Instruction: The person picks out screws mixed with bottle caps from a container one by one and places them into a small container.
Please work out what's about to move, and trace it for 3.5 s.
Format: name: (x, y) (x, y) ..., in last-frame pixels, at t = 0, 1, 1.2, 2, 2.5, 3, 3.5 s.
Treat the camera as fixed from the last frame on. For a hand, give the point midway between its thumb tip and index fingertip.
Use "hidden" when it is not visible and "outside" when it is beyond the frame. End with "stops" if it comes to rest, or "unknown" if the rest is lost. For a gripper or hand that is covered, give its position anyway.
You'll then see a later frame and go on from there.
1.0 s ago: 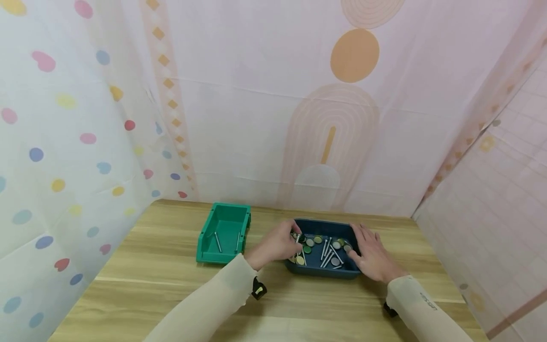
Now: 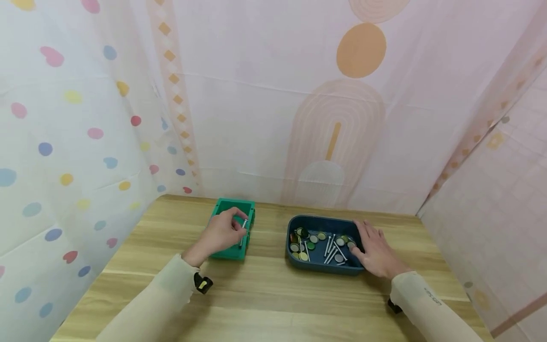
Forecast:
left hand: (234, 224) (228, 224) (228, 224) (229, 225) (229, 219) (240, 211) (265, 213)

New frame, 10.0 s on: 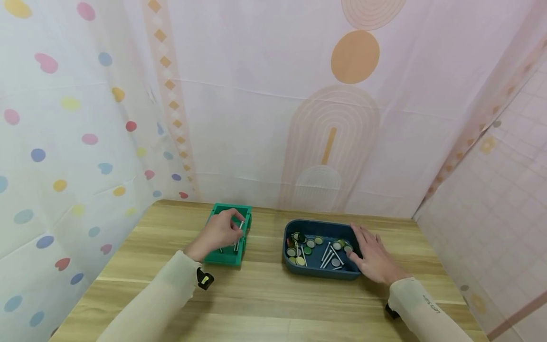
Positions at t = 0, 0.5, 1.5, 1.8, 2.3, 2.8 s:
silver screw: (240, 227) (234, 227) (229, 234) (227, 238) (223, 246) hidden
left hand: (232, 226) (225, 227) (223, 228) (224, 226) (229, 217) (253, 218)

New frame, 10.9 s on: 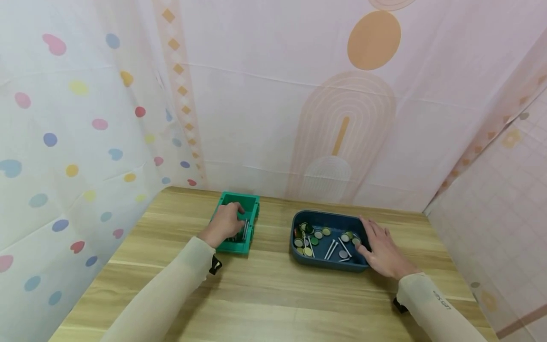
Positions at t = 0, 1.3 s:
left hand: (233, 216) (254, 207)

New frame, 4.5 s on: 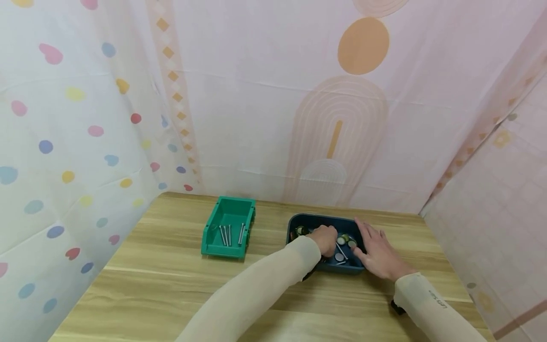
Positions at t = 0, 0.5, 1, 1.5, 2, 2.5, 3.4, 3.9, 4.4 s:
silver screw: hidden (325, 249) (325, 235) (313, 229) (278, 221) (251, 216) (237, 222) (235, 228) (237, 236)
left hand: (318, 243) (316, 243) (312, 236) (300, 232) (269, 222) (242, 215) (227, 221) stops

